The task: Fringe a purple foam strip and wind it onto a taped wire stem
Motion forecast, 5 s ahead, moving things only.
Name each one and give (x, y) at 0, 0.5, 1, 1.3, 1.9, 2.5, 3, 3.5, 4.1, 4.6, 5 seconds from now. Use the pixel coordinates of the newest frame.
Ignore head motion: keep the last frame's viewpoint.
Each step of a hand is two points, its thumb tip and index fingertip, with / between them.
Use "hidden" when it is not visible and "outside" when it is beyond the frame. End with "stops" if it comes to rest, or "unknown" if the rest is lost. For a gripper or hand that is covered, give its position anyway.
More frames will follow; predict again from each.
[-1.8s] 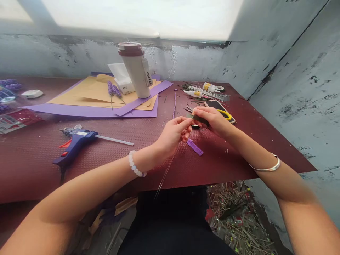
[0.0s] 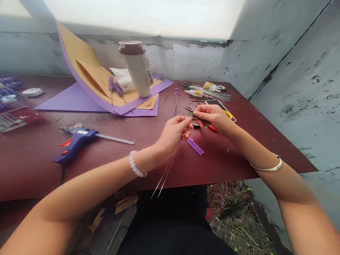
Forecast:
thin wire stem bundle: (172, 159) (172, 159) (172, 161) (183, 162) (175, 159) (171, 160) (164, 167) (163, 168) (169, 162) (172, 158) (173, 158)
green floral tape piece: (194, 115) (195, 116) (201, 124) (203, 120) (202, 118) (201, 121) (203, 121) (204, 121) stops
left hand: (191, 120)/(191, 124) (190, 120)/(190, 124) (195, 119)/(193, 124) (197, 115)/(203, 124) (198, 116)/(197, 124) (194, 120)/(193, 126) (192, 120)/(193, 126) (193, 122)/(193, 127) (196, 119)/(197, 126) (200, 119)/(203, 124) (198, 122)/(200, 124)
right hand: (191, 114)/(196, 119) (192, 112)/(198, 120) (188, 114)/(197, 123) (196, 111)/(202, 119) (197, 114)/(201, 119) (195, 118)/(200, 123) (196, 117)/(200, 123) (197, 113)/(203, 124) (196, 113)/(203, 122) (198, 112)/(206, 121) (200, 112)/(203, 120)

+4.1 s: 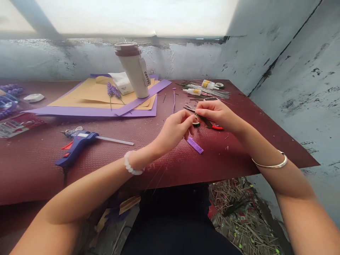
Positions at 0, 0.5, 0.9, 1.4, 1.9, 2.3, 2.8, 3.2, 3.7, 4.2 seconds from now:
thin wire stem bundle: (168, 161) (171, 157) (172, 157) (172, 157) (173, 157) (172, 159) (165, 156) (163, 156) (167, 157) (166, 157)
green floral tape piece: (205, 120) (205, 119) (203, 118) (202, 118) (203, 120) (205, 124) (204, 127) (202, 127) (203, 126) (202, 124)
left hand: (194, 118)/(194, 125) (198, 117)/(200, 122) (196, 120)/(197, 122) (195, 118)/(197, 121) (196, 122)/(199, 123) (197, 124)/(200, 125) (199, 116)/(197, 127) (196, 122)/(194, 128) (197, 122)/(198, 128) (196, 119)/(198, 125)
right hand: (193, 112)/(201, 120) (195, 111)/(204, 119) (196, 111)/(201, 118) (196, 111)/(200, 119) (198, 115)/(199, 116) (198, 118)/(199, 119) (195, 121)/(199, 122) (192, 120)/(196, 120) (194, 119)/(199, 120) (191, 116)/(197, 116)

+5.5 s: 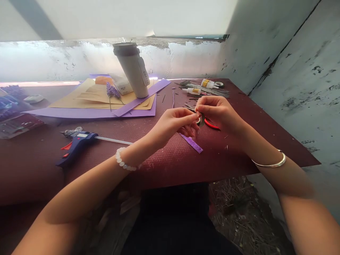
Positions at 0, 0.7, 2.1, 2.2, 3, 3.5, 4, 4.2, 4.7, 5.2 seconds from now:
thin wire stem bundle: (167, 157) (177, 162) (200, 159) (197, 159) (212, 150) (215, 148) (217, 149) (218, 149) (214, 149) (211, 149)
green floral tape piece: (201, 119) (198, 118) hidden hidden hidden hidden (187, 118) stops
left hand: (199, 117)/(198, 122) (194, 119)/(197, 121) (194, 121)/(186, 129) (193, 123)/(187, 130) (190, 120)/(186, 127) (190, 116)/(186, 121) (187, 113)/(183, 120) (187, 112)/(183, 118) (186, 113)/(184, 118) (186, 115)/(184, 119)
right hand: (194, 108)/(199, 113) (195, 109)/(196, 115) (188, 129)/(190, 130) (187, 131)/(192, 132) (189, 125)/(191, 130) (188, 121)/(192, 126) (185, 118)/(189, 125) (186, 118)/(188, 125) (186, 118)/(187, 123) (185, 121)/(191, 125)

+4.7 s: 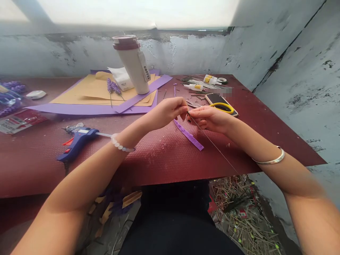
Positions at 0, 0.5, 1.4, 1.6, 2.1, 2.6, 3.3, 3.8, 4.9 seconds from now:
thin wire stem bundle: (215, 146) (212, 146) (215, 146) (209, 146) (218, 146) (208, 149) (219, 144) (210, 148) (210, 147)
left hand: (187, 109)/(185, 114) (187, 112)/(185, 116) (188, 109)/(183, 116) (189, 109)/(184, 115) (189, 104)/(185, 112) (187, 112)/(183, 119) (189, 108)/(185, 116) (189, 114)/(185, 122) (189, 112)/(185, 121)

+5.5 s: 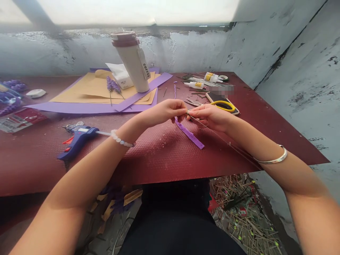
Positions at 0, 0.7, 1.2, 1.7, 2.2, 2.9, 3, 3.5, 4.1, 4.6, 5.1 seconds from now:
thin wire stem bundle: (222, 139) (225, 142) (224, 142) (225, 143) (224, 144) (229, 138) (230, 138) (229, 141) (229, 139) (227, 141) (223, 142)
left hand: (187, 112)/(185, 117) (190, 115)/(186, 123) (187, 115)/(184, 121) (186, 117)/(185, 119) (190, 115)/(185, 125) (185, 119)/(183, 121) (185, 118)/(184, 120) (189, 118)/(185, 127) (183, 121)/(184, 122) (189, 124)/(185, 130) (187, 121)/(183, 120)
right hand: (186, 115)/(187, 119) (185, 118)/(189, 124) (186, 119)/(188, 125) (186, 118)/(189, 125) (186, 120)/(191, 126) (187, 118)/(191, 126) (187, 118)/(191, 125) (185, 120)/(191, 127) (186, 121)/(191, 127) (185, 124)/(195, 128) (187, 120)/(191, 127)

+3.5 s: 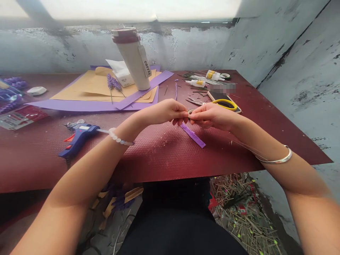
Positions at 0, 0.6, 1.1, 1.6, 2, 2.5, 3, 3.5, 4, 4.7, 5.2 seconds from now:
green floral tape piece: (190, 114) (190, 118) (190, 118) (189, 119) (189, 117) (190, 119) (189, 120) stops
left hand: (190, 116)/(186, 125) (184, 120)/(185, 121) (190, 123)/(186, 128) (188, 119)/(184, 119) (188, 119)/(185, 124) (188, 121)/(187, 124) (188, 121)/(186, 123) (188, 120)/(185, 125) (186, 125)/(185, 125) (188, 121)/(185, 126) (186, 124)/(186, 126)

